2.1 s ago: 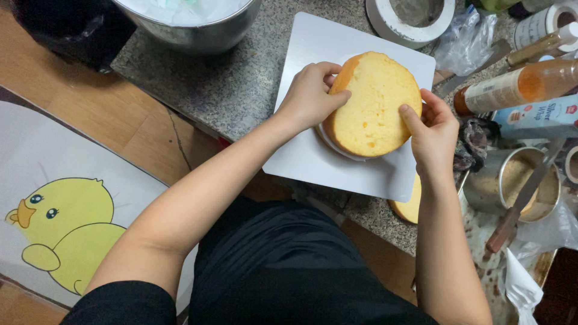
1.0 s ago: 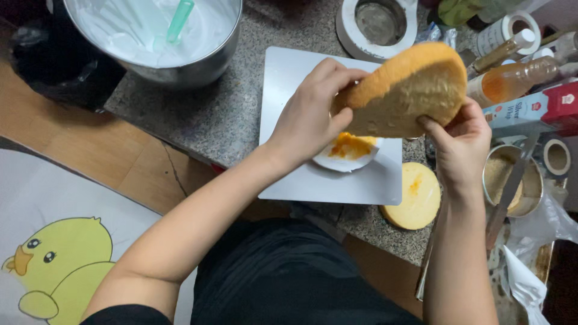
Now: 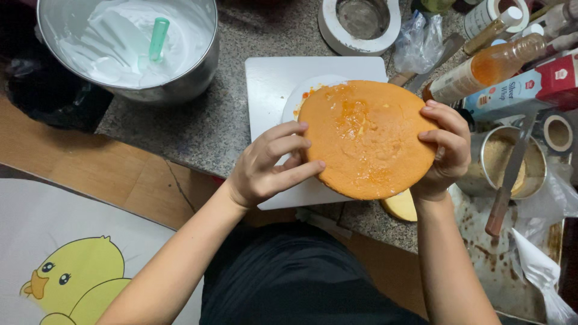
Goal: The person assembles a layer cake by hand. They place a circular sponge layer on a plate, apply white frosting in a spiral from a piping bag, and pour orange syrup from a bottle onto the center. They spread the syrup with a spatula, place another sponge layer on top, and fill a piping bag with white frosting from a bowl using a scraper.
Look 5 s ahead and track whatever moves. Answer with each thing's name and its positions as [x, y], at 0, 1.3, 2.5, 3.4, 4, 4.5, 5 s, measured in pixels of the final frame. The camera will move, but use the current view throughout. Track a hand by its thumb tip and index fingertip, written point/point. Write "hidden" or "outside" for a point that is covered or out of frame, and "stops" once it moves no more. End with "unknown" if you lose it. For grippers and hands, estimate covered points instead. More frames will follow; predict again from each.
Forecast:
round sponge cake layer: [368, 139] [343, 110] [333, 114] [329, 118] [330, 114] [332, 113] [354, 116]
square white cake board: [303, 126] [303, 126] [303, 126] [356, 125] [350, 120] [344, 122] [357, 129]
left hand: [302, 154]/[324, 162] [302, 106]/[299, 92] [296, 108]/[293, 94] [373, 148]/[375, 114] [380, 135]/[382, 108] [379, 131]/[380, 102] [417, 138]/[418, 105]
right hand: [409, 128]/[428, 132] [382, 101]/[380, 92] [374, 107]/[378, 102] [388, 146]/[389, 138] [387, 148]/[389, 140] [385, 150]/[388, 142] [408, 164]/[407, 155]

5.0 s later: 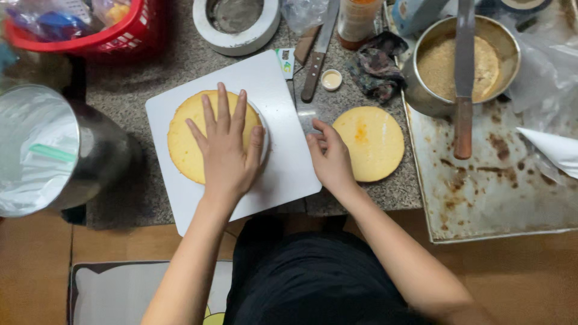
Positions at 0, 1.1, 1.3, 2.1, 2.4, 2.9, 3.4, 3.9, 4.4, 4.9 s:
round sponge cake layer: [213, 135] [196, 143] stops
square white cake board: [233, 140] [209, 149] [209, 149] [209, 149] [209, 149] [226, 146] [226, 147] [229, 138] [231, 137] [237, 139]
piping bag of white frosting: [556, 150] [557, 178] outside [425, 215] [373, 136] [267, 85] [263, 86] [287, 84] [292, 85] [291, 89]
left hand: [259, 128]/[242, 94] [433, 203]/[448, 208] [480, 230]/[486, 216] [500, 287]/[488, 267] [365, 246]/[352, 172] [223, 221]/[225, 223] [213, 218]/[216, 212] [188, 220]/[221, 203] [138, 228]/[154, 194] [179, 218]/[213, 200]
right hand: [310, 138]/[315, 124] outside/[574, 177] outside [387, 193]/[408, 148] [396, 112]/[357, 89] [244, 58]/[239, 101] [237, 58]/[239, 99] [272, 53]/[264, 90] [278, 52]/[270, 90] [274, 57]/[268, 93]

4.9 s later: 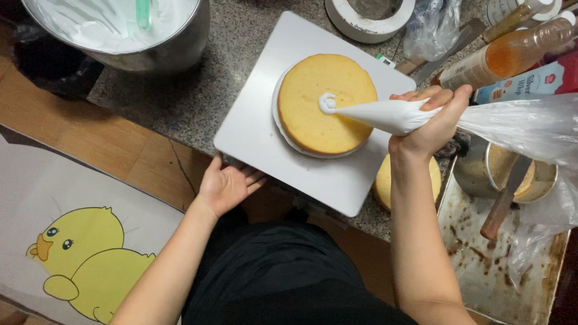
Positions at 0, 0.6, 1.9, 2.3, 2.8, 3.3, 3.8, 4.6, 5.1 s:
piping bag of white frosting: [432, 117] [432, 116] [435, 121] [433, 121] [440, 128] [446, 132] [446, 134] [449, 139] [451, 139]
left hand: [219, 149]/[257, 152] [224, 152]/[264, 158] [226, 152]/[268, 163] [170, 141]/[202, 116] [222, 154]/[256, 151] [196, 132]/[244, 124] [218, 151]/[246, 141] [218, 150]/[251, 144] [231, 149]/[271, 152]
right hand: [474, 92]/[434, 112] [473, 93]/[437, 113] [472, 94]/[435, 117] [473, 93]/[435, 117] [479, 100]/[440, 126] [484, 103]/[445, 129] [484, 106]/[445, 129] [487, 110]/[448, 136] [484, 109]/[448, 136]

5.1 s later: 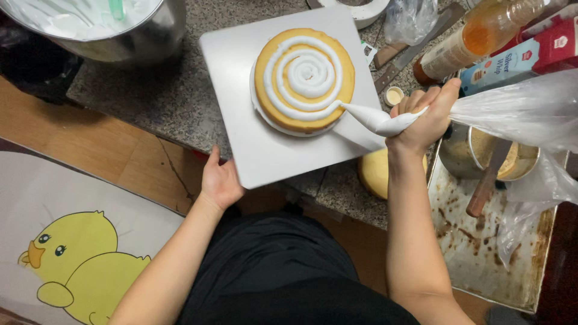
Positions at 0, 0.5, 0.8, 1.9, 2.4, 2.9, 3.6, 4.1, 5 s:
square white cake board: [294, 92] [298, 93] [301, 99] [310, 99] [303, 101] [300, 103] [298, 100] [304, 100] [303, 105]
piping bag of white frosting: [432, 116] [441, 123] [455, 134] [443, 137] [410, 133] [418, 135] [425, 133] [428, 133] [434, 138]
left hand: [215, 144]/[256, 144] [198, 129]/[235, 119] [175, 116]/[205, 112] [349, 159]/[340, 133] [238, 145]/[275, 154] [180, 138]/[214, 127] [209, 149]/[243, 147] [217, 152]/[251, 151] [223, 151]/[255, 152]
right hand: [462, 83]/[429, 113] [470, 92]/[436, 120] [490, 108]/[457, 105] [463, 114]/[436, 109] [431, 113]/[393, 138] [442, 113]/[405, 139] [452, 112]/[414, 138] [452, 110]/[415, 136] [457, 114]/[419, 141]

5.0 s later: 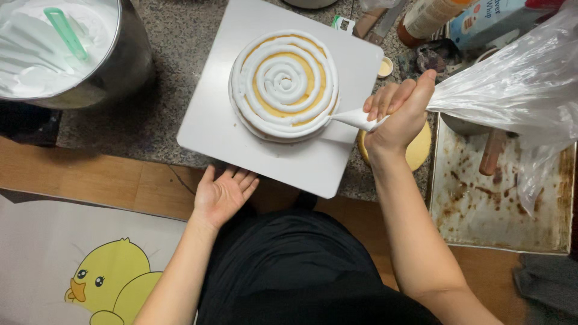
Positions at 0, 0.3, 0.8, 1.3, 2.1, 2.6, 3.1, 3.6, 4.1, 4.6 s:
square white cake board: [280, 97] [278, 96] [285, 99] [289, 107] [289, 107] [289, 107] [289, 107] [289, 107] [299, 105] [305, 108]
piping bag of white frosting: [417, 106] [429, 111] outside [568, 229] [539, 221] stops
bottle of orange syrup: [430, 16] [430, 16] [430, 16] [430, 16] [474, 4] outside [379, 157] [221, 143] [223, 143] [227, 142]
left hand: [212, 161]/[245, 155] [212, 161]/[245, 154] [199, 160]/[231, 152] [310, 200]/[315, 213] [381, 163]/[379, 153] [400, 165]/[399, 150] [399, 201]/[365, 120] [237, 193]/[195, 116] [238, 184]/[233, 100] [241, 183]/[248, 98]
right hand: [438, 74]/[403, 111] [434, 77]/[401, 112] [508, 123]/[507, 114] [528, 206]/[529, 201] [441, 14]/[503, 8] [573, 9]/outside [400, 143]/[390, 107] [366, 129]/[372, 118] [355, 133]/[369, 117] [356, 133]/[369, 119]

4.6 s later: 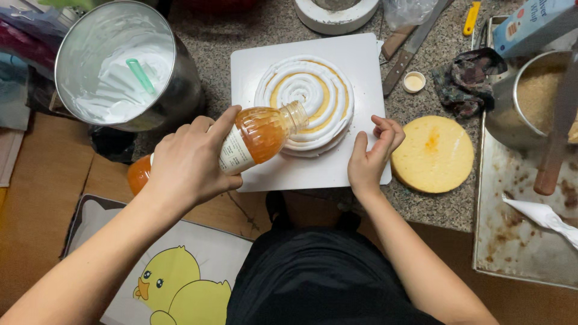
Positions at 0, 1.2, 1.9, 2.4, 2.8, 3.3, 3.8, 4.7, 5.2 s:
square white cake board: [309, 114] [311, 113] [311, 115] [311, 115] [309, 115] [287, 122] stops
bottle of orange syrup: [226, 146] [230, 149] [219, 112] [219, 140] [237, 162] [297, 161] [479, 117] [457, 2] [457, 2]
long metal spatula with wooden handle: [561, 117] [561, 117] [561, 117] [561, 117] [561, 117] [561, 117] [561, 117] [561, 117] [535, 124]
left hand: [235, 181]/[234, 105] [235, 181]/[246, 107] [230, 148]/[218, 74] [231, 160]/[236, 107] [217, 175]/[259, 148] [270, 168]/[329, 153] [422, 172]/[387, 131] [386, 189]/[382, 170] [397, 202]/[399, 176]
right hand: [363, 134]/[374, 119] [364, 133]/[375, 118] [365, 131]/[376, 118] [366, 131]/[375, 118] [365, 131]/[373, 118] [394, 120]/[383, 111] [462, 123]/[484, 91] [500, 81]/[535, 70] [496, 132]/[516, 146]

